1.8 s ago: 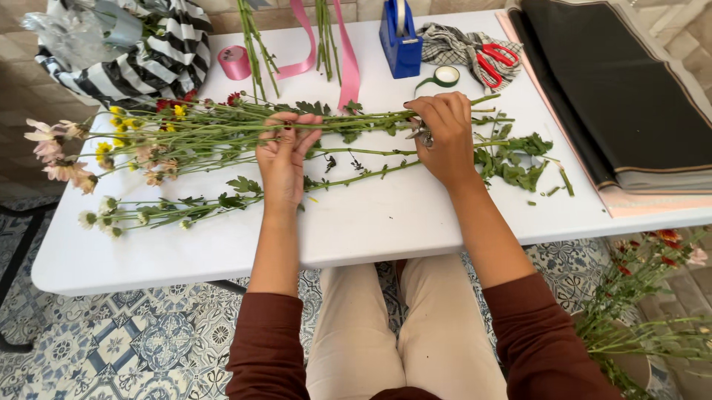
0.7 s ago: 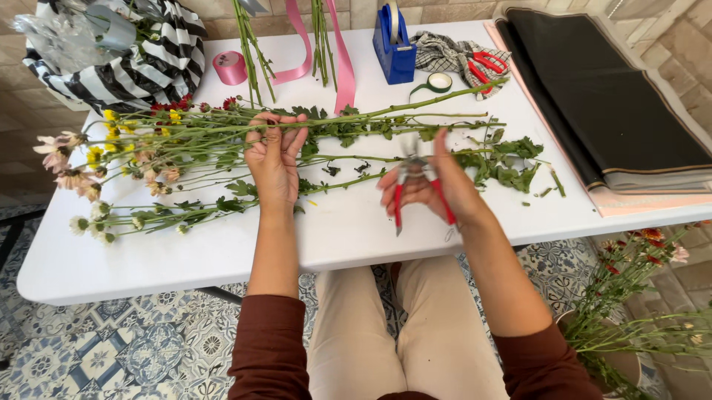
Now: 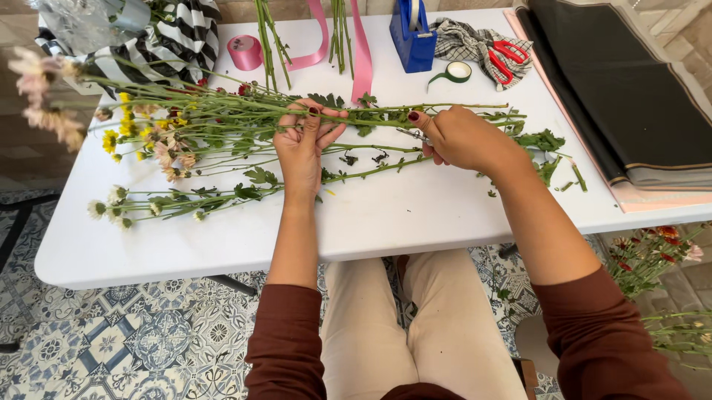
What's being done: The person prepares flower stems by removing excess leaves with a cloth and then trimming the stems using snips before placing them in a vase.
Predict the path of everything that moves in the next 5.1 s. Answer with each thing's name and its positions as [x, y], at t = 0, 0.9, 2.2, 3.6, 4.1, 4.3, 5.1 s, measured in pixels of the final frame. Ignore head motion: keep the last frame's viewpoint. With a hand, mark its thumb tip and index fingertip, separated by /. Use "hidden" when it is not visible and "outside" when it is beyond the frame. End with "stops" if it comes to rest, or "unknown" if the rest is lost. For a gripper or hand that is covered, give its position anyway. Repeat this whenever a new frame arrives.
red-handled pruning snips: [429, 144] [436, 149] [466, 152] [551, 159] [550, 161] [548, 165] [497, 145]
pale pink chrysanthemum stem: [283, 112] [282, 112] [281, 112] [307, 113] [305, 113] [306, 114] [268, 148]
left hand: [313, 106]/[318, 107] [312, 108]/[319, 108] [309, 106]/[316, 106] [306, 108]/[311, 111] [303, 111]/[310, 111] [306, 111]/[313, 112] [269, 141]/[265, 128]
right hand: [412, 112]/[431, 161] [424, 114]/[442, 168] [455, 115]/[450, 169] [557, 144]/[557, 180] [555, 146]/[550, 182] [553, 147]/[553, 185] [497, 149]/[491, 134]

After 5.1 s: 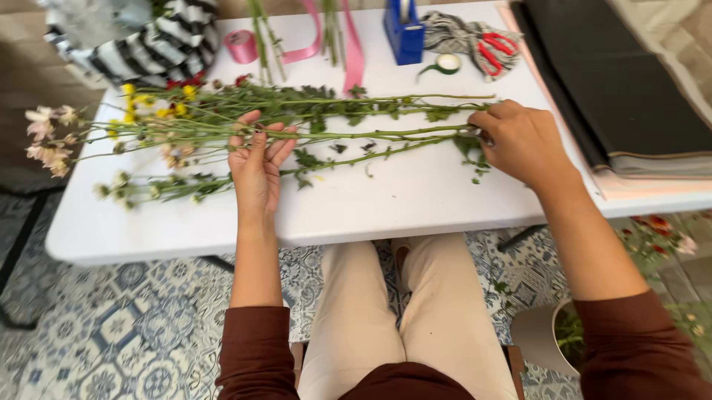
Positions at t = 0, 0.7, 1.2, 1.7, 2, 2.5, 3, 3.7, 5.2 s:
red-handled pruning snips: [482, 134] [494, 143] [400, 135] [414, 111] [478, 115] [517, 146] [497, 163] [471, 167] [449, 162]
pale pink chrysanthemum stem: [256, 133] [304, 171] [289, 192] stops
peach chrysanthemum stem: [317, 141] [317, 141] [317, 141] [354, 103] [341, 61] [390, 121] [378, 123] [381, 127] [372, 124]
left hand: [260, 128]/[257, 116] [159, 199]/[160, 192] [182, 236]/[88, 239] [264, 208]/[280, 186] [280, 192]/[275, 152] [375, 125]/[382, 115] [354, 124]/[359, 122] [351, 126]/[355, 126] [356, 125]/[358, 118]
right hand: [481, 138]/[476, 123] [502, 149]/[482, 126] [405, 142]/[396, 119] [402, 94]/[407, 91] [459, 89]/[465, 83] [510, 131]/[510, 116] [491, 131]/[481, 177] [478, 120]/[442, 177] [444, 151]/[459, 191]

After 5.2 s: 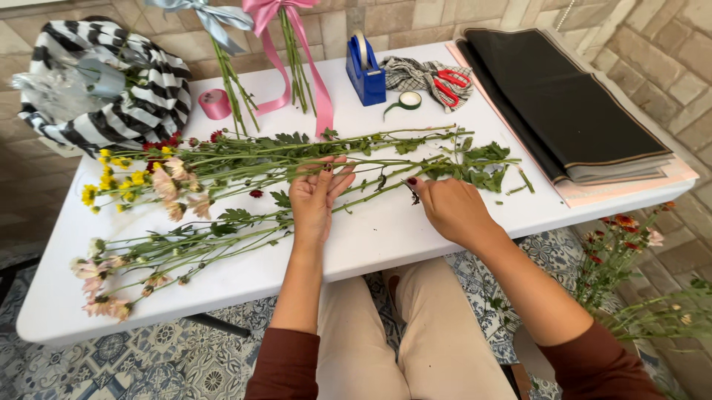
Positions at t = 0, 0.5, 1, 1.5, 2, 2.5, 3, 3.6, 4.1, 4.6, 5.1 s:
red-handled pruning snips: [421, 190] [406, 179] [405, 178] [407, 182] [549, 193] [547, 196] [525, 192] [479, 167] [374, 186] [386, 185] [369, 156]
peach chrysanthemum stem: [345, 162] [345, 167] [340, 169] [343, 169] [360, 161] [338, 176] [313, 184] [270, 196] [170, 286] [212, 273] [266, 236]
left hand: [329, 166]/[331, 159] [330, 166]/[334, 159] [330, 166]/[333, 161] [328, 165]/[331, 160] [314, 165]/[312, 158] [284, 174]/[283, 171] [258, 184]/[251, 185] [238, 192]/[233, 192] [220, 231]/[218, 230] [205, 247]/[216, 247] [249, 239]/[229, 216]
right hand: [413, 181]/[434, 216] [409, 170]/[424, 194] [407, 168]/[422, 191] [409, 173]/[423, 198] [552, 181]/[546, 212] [550, 187]/[538, 215] [528, 188]/[524, 218] [455, 185]/[470, 162] [372, 189]/[361, 184] [384, 190]/[371, 180] [369, 160]/[362, 150]

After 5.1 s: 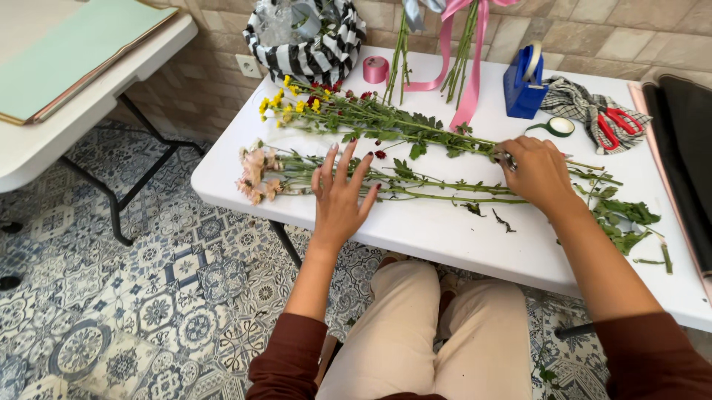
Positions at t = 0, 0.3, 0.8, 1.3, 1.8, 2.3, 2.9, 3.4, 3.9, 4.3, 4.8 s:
red-handled pruning snips: [505, 160] [494, 150] [534, 118] [557, 167] [619, 189] [653, 213] [611, 219] [601, 209] [596, 211] [612, 195] [595, 190]
leafy yellow chrysanthemum stem: [412, 128] [415, 132] [474, 77] [437, 136] [428, 151] stops
left hand: [376, 184]/[372, 158] [382, 198]/[394, 170] [393, 186]/[396, 147] [444, 137]/[428, 105] [428, 144]/[433, 147] stops
right hand: [503, 164]/[501, 152] [496, 154]/[490, 141] [518, 118]/[516, 114] [547, 157]/[539, 150] [604, 180]/[662, 154] [673, 214]/[666, 195] [634, 199]/[605, 193] [640, 211]/[577, 214] [635, 227]/[583, 200] [614, 210]/[641, 179] [620, 192]/[623, 174]

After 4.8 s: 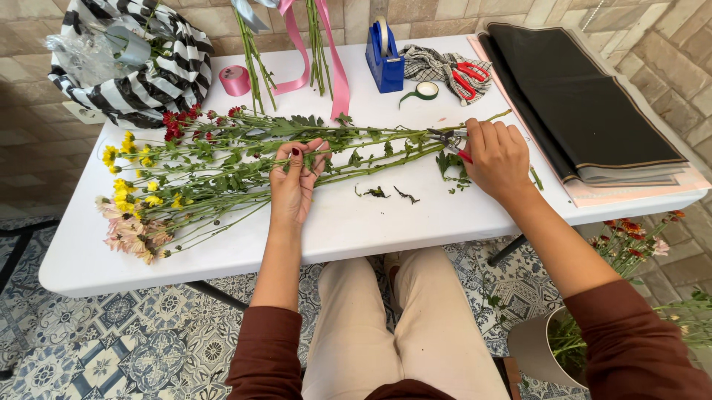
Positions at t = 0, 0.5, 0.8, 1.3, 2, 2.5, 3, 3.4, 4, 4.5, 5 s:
red-handled pruning snips: [457, 143] [458, 145] [460, 145] [461, 146] [461, 147] [472, 145] [445, 148] [445, 150] [446, 153] [435, 150] [428, 154]
right hand: [476, 139]/[472, 123] [473, 140]/[470, 129] [474, 139]/[472, 129] [470, 143]/[473, 130] [471, 141]/[474, 132] [469, 143]/[480, 127] [450, 140]/[451, 132] [450, 142]/[451, 134] [452, 143]/[455, 138] [442, 164]/[444, 130] [438, 167]/[434, 139]

